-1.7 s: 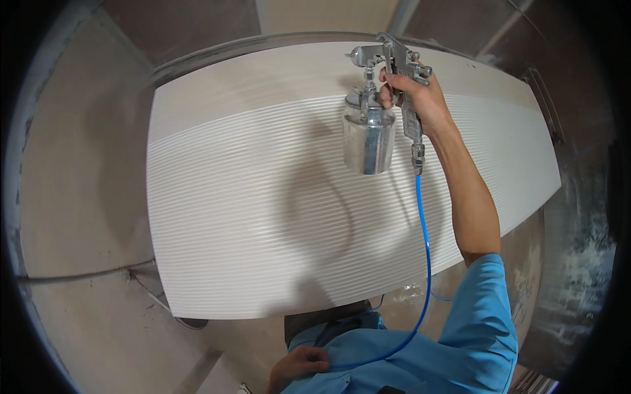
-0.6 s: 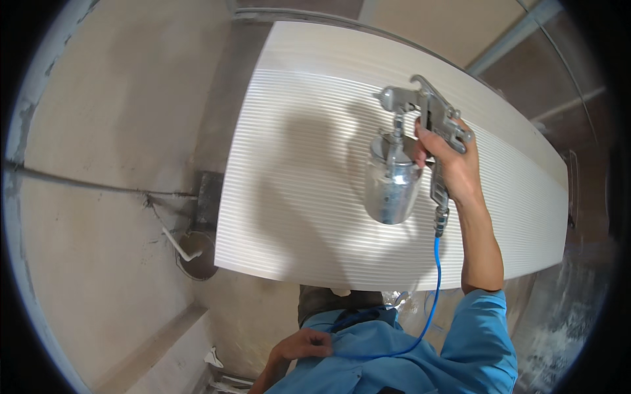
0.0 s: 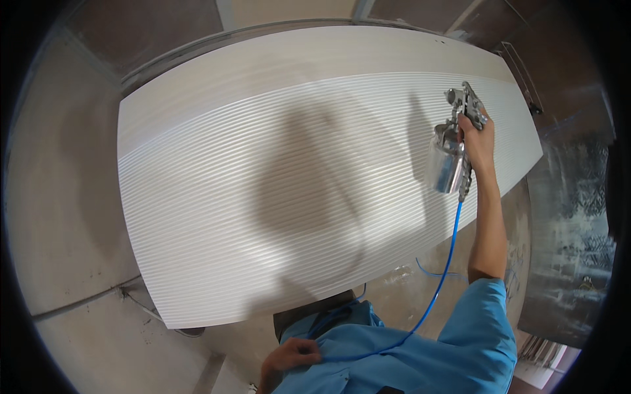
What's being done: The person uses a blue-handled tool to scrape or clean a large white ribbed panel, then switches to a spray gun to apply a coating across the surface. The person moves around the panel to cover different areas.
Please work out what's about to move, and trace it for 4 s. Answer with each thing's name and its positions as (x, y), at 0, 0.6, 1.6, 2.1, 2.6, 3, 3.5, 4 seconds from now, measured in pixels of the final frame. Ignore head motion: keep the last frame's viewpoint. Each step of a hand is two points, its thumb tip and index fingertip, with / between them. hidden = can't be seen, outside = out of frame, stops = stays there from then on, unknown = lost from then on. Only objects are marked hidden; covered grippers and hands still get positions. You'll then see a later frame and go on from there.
silver spray gun with paint cup: (455, 138) (422, 144) (518, 131) (526, 135) (526, 136) (549, 136) (552, 132) (557, 144)
blue air hose: (424, 317) (419, 326) (505, 268) (513, 250) (518, 267) (531, 257) (554, 230) (563, 224)
left hand: (321, 357)/(320, 359) (321, 378)/(319, 378) (451, 319)/(445, 323) (466, 291)/(461, 294) (481, 323)/(476, 327) (509, 306)/(505, 310) (536, 261)/(532, 265) (541, 249)/(537, 252)
right hand: (459, 114)/(460, 105) (432, 126)/(426, 113) (522, 118)/(521, 118) (530, 127)/(528, 116) (530, 119)/(530, 120) (554, 115)/(552, 117) (553, 118)/(553, 120) (557, 132)/(556, 131)

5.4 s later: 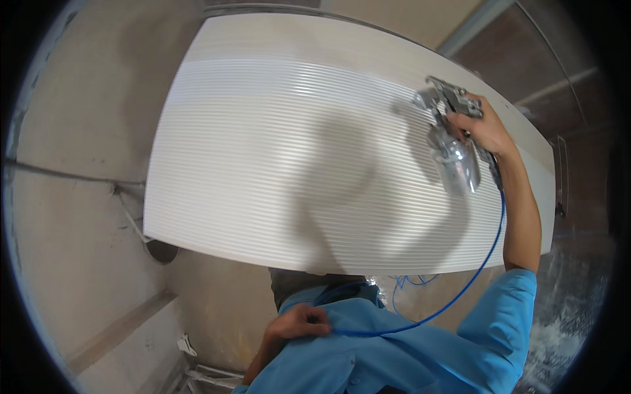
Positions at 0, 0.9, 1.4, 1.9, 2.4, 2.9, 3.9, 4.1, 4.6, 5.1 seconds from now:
silver spray gun with paint cup: (454, 136) (316, 101) (247, 92) (498, 146) (522, 188) (211, 158) (449, 184) (497, 204) (293, 144) (286, 140)
blue air hose: (456, 297) (438, 271) (429, 265) (504, 287) (511, 317) (412, 283) (477, 324) (483, 346) (416, 299) (412, 297)
left hand: (329, 331)/(325, 330) (342, 343)/(339, 343) (345, 353)/(345, 354) (386, 344)/(381, 345) (398, 343)/(392, 343) (332, 358)/(334, 358) (364, 352)/(360, 352) (372, 351)/(367, 350) (319, 355)/(319, 354) (303, 350)/(303, 350)
right hand: (451, 117)/(457, 119) (291, 84)/(307, 82) (215, 72)/(224, 67) (491, 126)/(494, 126) (523, 172)/(522, 161) (185, 148)/(195, 143) (441, 171)/(424, 136) (491, 189)/(482, 158) (275, 130)/(281, 119) (271, 133)/(276, 122)

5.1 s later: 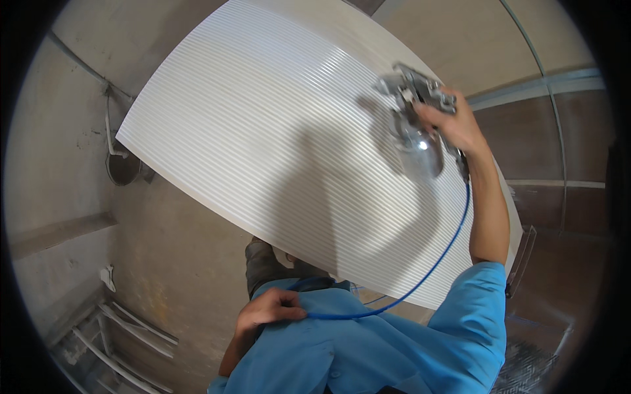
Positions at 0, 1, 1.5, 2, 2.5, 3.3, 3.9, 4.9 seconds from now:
silver spray gun with paint cup: (419, 120) (425, 207) (204, 45) (310, 109) (424, 266) (170, 51) (379, 207) (124, 82)
blue air hose: (426, 276) (417, 321) (332, 239) (345, 297) (319, 343) (159, 258) (229, 308) (109, 247)
left hand: (304, 314)/(300, 315) (321, 326)/(315, 324) (245, 308)/(246, 309) (233, 305)/(233, 305) (210, 279)/(205, 279) (96, 198)/(94, 202) (124, 221)/(122, 220) (74, 187)/(74, 189)
right hand: (417, 109)/(414, 103) (431, 196)/(429, 177) (188, 29)/(194, 21) (302, 88)/(304, 68) (437, 251)/(447, 240) (173, 37)/(196, 13) (395, 184)/(402, 182) (126, 71)/(153, 46)

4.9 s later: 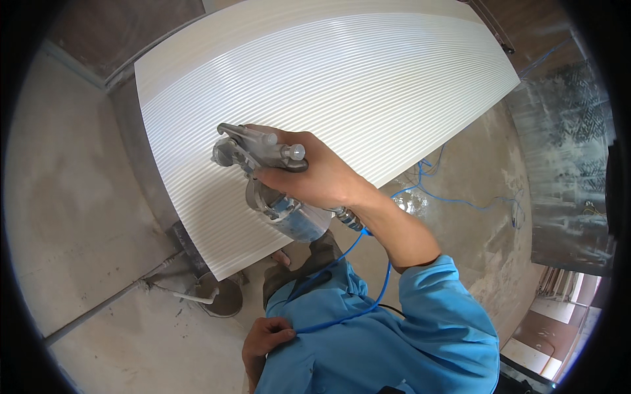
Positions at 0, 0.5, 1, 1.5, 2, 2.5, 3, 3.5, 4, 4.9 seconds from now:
silver spray gun with paint cup: (276, 182) (438, 106) (452, 104) (267, 185) (235, 223) (437, 125) (400, 150) (250, 246) (355, 258) (469, 178)
blue air hose: (379, 299) (430, 258) (454, 244) (379, 310) (354, 325) (403, 280) (393, 311) (370, 350) (388, 350) (448, 311)
left hand: (295, 333)/(292, 336) (327, 311)/(321, 314) (348, 302)/(341, 306) (294, 351)/(293, 350) (273, 357)/(273, 356) (299, 320)/(296, 322) (283, 341)/(281, 340) (282, 383)/(279, 381) (297, 374)/(295, 373) (353, 350)/(348, 349)
right hand: (270, 171)/(250, 132) (433, 82)/(434, 76) (451, 85)/(451, 86) (252, 162)/(258, 160) (227, 204)/(234, 198) (438, 100)/(442, 87) (407, 122)/(410, 128) (242, 228)/(247, 221) (356, 248)/(348, 198) (478, 155)/(478, 156)

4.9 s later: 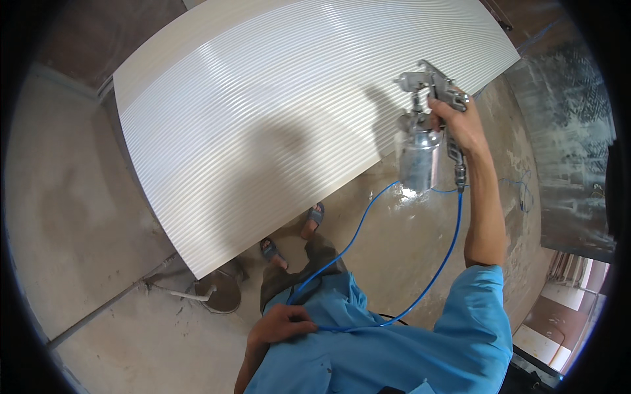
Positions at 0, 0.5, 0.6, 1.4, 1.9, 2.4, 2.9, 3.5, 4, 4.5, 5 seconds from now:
silver spray gun with paint cup: (428, 128) (428, 129) (448, 131) (507, 100) (476, 132) (525, 154) (544, 122) (554, 133) (572, 191) (584, 164) (575, 119)
blue air hose: (427, 289) (464, 298) (474, 299) (479, 268) (483, 295) (516, 293) (538, 279) (545, 273) (542, 311) (567, 289) (577, 238)
left hand: (315, 329)/(313, 328) (361, 364)/(356, 363) (365, 370)/(359, 368) (370, 319)/(363, 318) (373, 346)/(365, 341) (428, 376)/(421, 374) (454, 352)/(443, 351) (479, 331)/(467, 331) (477, 380)/(467, 380) (517, 355)/(507, 354) (542, 298)/(535, 297)
right hand: (433, 100)/(434, 102) (430, 111)/(403, 86) (442, 111)/(425, 103) (504, 77)/(505, 57) (480, 103)/(479, 104) (527, 121)/(522, 124) (543, 101)/(539, 93) (556, 112)/(554, 112) (580, 170)/(568, 148) (590, 145)/(581, 121) (576, 103)/(577, 88)

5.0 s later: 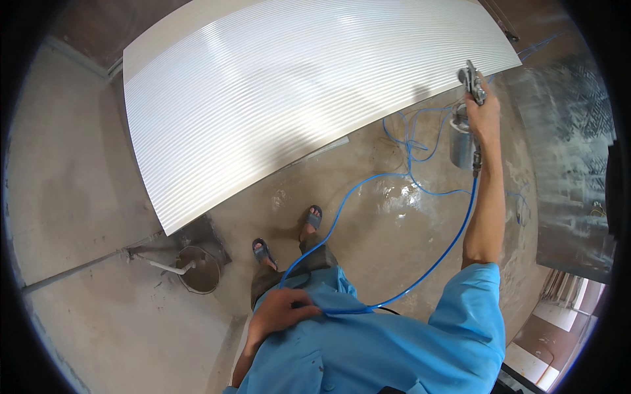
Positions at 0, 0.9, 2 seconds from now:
silver spray gun with paint cup: (467, 116) (193, 269) (396, 180)
blue air hose: (429, 273) (333, 338) (386, 313)
left hand: (317, 313)/(311, 307) (249, 337)/(251, 336) (282, 320)/(278, 316)
right hand: (467, 93)/(475, 72) (180, 258)/(185, 250) (403, 167)/(408, 135)

